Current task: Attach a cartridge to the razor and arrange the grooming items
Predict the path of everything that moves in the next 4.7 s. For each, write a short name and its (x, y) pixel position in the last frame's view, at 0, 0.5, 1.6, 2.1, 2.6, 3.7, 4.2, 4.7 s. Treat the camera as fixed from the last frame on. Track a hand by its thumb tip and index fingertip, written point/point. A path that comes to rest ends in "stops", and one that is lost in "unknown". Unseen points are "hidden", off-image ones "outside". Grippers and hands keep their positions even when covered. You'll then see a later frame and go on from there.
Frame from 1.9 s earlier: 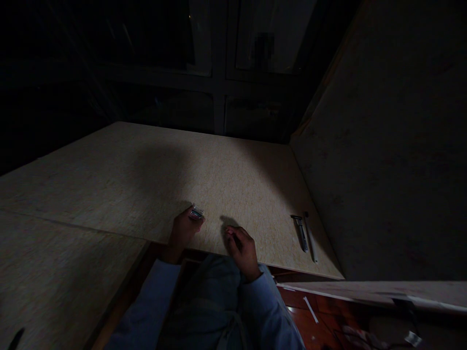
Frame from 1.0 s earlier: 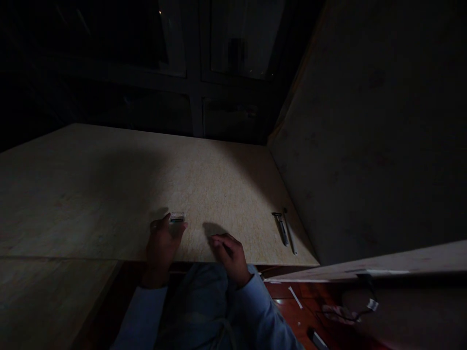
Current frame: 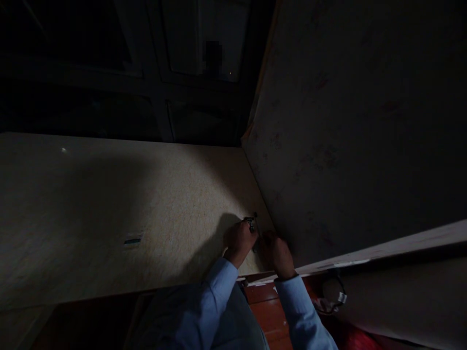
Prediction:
clear plastic cartridge case: (133, 240) (133, 240) (133, 240) (133, 240) (133, 240) (152, 231) stops
razor handle: (252, 229) (204, 239) (155, 241) (160, 245) (174, 237) stops
white toothbrush: (260, 231) (243, 236) (163, 240) (170, 239) (193, 229) stops
dark razor cartridge: (249, 219) (209, 221) (158, 225) (165, 226) (179, 220) stops
left hand: (255, 232)/(252, 231) (205, 240)/(206, 242) (156, 244)/(157, 239) (161, 248)/(164, 241) (169, 238)/(168, 233) (155, 238)/(149, 227) (148, 248)/(144, 237) (145, 259)/(145, 244)
right hand: (263, 240)/(259, 241) (246, 241)/(244, 244) (167, 239)/(160, 245) (166, 254)/(163, 250) (191, 241)/(188, 233) (201, 234)/(198, 233) (240, 299)/(238, 289) unknown

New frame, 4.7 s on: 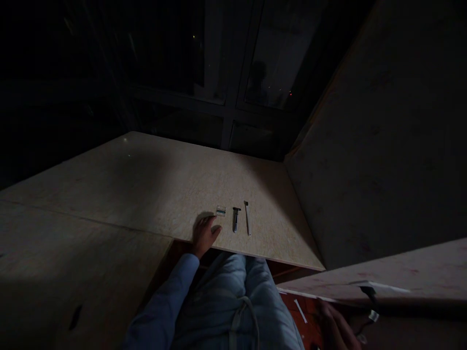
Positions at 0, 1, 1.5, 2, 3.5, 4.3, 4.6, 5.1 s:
razor handle: (236, 220) (234, 219) (231, 219) (242, 223) (249, 226) (251, 222) (252, 224) (251, 227)
dark razor cartridge: (236, 209) (235, 208) (231, 207) (243, 209) (257, 225) (258, 223) (258, 224) (257, 226)
left hand: (218, 227)/(218, 218) (232, 219)/(231, 216) (234, 214)/(234, 211) (243, 215)/(241, 211) (252, 227)/(252, 223) (256, 222)/(255, 220) (258, 220)/(253, 229) (257, 223)/(254, 233)

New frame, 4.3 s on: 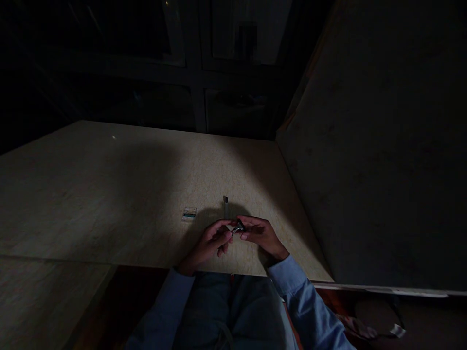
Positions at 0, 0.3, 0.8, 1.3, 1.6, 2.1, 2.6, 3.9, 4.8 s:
razor handle: (228, 229) (228, 233) (226, 238) (227, 239) (227, 239) (226, 237) (222, 236) (221, 232) (228, 239)
dark razor cartridge: (240, 227) (239, 229) (238, 233) (238, 233) (238, 232) (240, 231) (245, 227) (250, 219) (256, 216)
left hand: (230, 233)/(234, 226) (232, 231)/(229, 241) (232, 236)/(231, 246) (232, 235)/(230, 245) (233, 235)/(231, 247) (232, 234)/(229, 246) (226, 231)/(230, 238) (224, 230)/(225, 232) (231, 231)/(229, 227)
right hand: (240, 239)/(236, 219) (239, 244)/(234, 223) (238, 248)/(233, 226) (238, 249)/(235, 226) (237, 244)/(234, 224) (242, 243)/(237, 224) (245, 238)/(242, 218) (261, 219)/(250, 213) (253, 224)/(254, 210)

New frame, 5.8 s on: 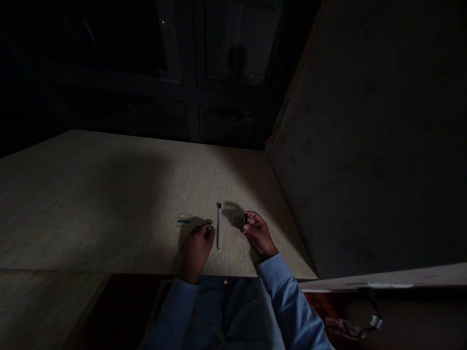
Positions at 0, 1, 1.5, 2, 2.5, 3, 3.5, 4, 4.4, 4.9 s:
white toothbrush: (219, 227) (220, 225) (230, 233) (220, 245) (231, 245) (233, 246) (234, 250) (232, 248) (233, 249) (235, 251)
dark razor cartridge: (245, 220) (246, 220) (248, 217) (246, 219) (242, 224) (244, 228) stops
left hand: (212, 230)/(210, 226) (224, 225)/(219, 225) (229, 229)/(230, 226) (221, 241)/(225, 237) (232, 231)/(234, 248) (237, 234)/(239, 250) (240, 242)/(239, 259) (234, 238)/(237, 253) (235, 240)/(237, 256) (239, 246)/(239, 262)
right hand: (243, 227)/(245, 214) (246, 225)/(246, 215) (249, 224)/(247, 214) (250, 223)/(245, 216) (246, 230)/(241, 221) (245, 234)/(242, 224) (243, 235)/(241, 224) (250, 236)/(240, 226) stops

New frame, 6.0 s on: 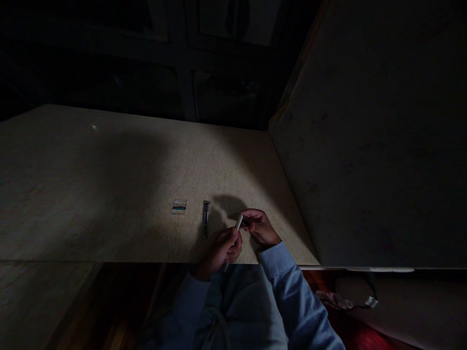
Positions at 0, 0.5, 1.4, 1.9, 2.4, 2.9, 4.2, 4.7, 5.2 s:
white toothbrush: (233, 241) (235, 243) (232, 241) (232, 241) (234, 242) (234, 242) (224, 235) stops
dark razor cartridge: (244, 221) (243, 219) (244, 222) (244, 221) (246, 220) (245, 217) (236, 218) (232, 223) (233, 227)
left hand: (236, 231)/(236, 246) (240, 235)/(239, 250) (234, 229)/(236, 245) (234, 228)/(235, 244) (237, 232)/(238, 248) (238, 233)/(238, 249) (233, 219)/(234, 227) (227, 218)/(223, 232) (228, 218)/(224, 233)
right hand: (248, 229)/(239, 216) (249, 225)/(240, 213) (251, 230)/(240, 215) (246, 230)/(238, 217) (249, 226)/(241, 213) (249, 223)/(241, 211) (239, 215)/(236, 214) (237, 227)/(238, 222) (235, 235)/(228, 220)

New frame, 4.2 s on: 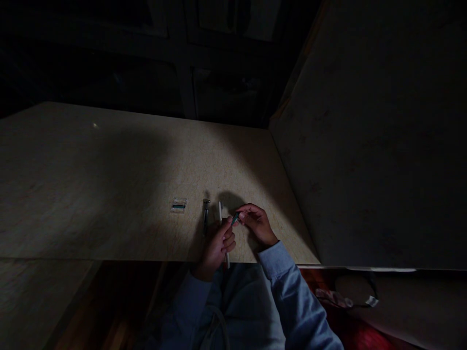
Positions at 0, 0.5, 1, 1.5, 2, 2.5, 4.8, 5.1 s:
white toothbrush: (223, 234) (222, 232) (222, 232) (223, 232) (228, 239) stops
dark razor cartridge: (236, 217) (232, 222) (233, 226) (233, 226) (238, 218) stops
left hand: (232, 217)/(234, 226) (226, 216)/(223, 230) (227, 217)/(224, 232) (227, 217)/(225, 230) (226, 222)/(232, 240) (233, 222)/(236, 243) (234, 226)/(234, 248) (228, 221)/(232, 242)
right hand: (238, 214)/(236, 212) (236, 226)/(238, 221) (235, 234)/(228, 219) (236, 236)/(228, 219) (239, 226)/(234, 212) stops

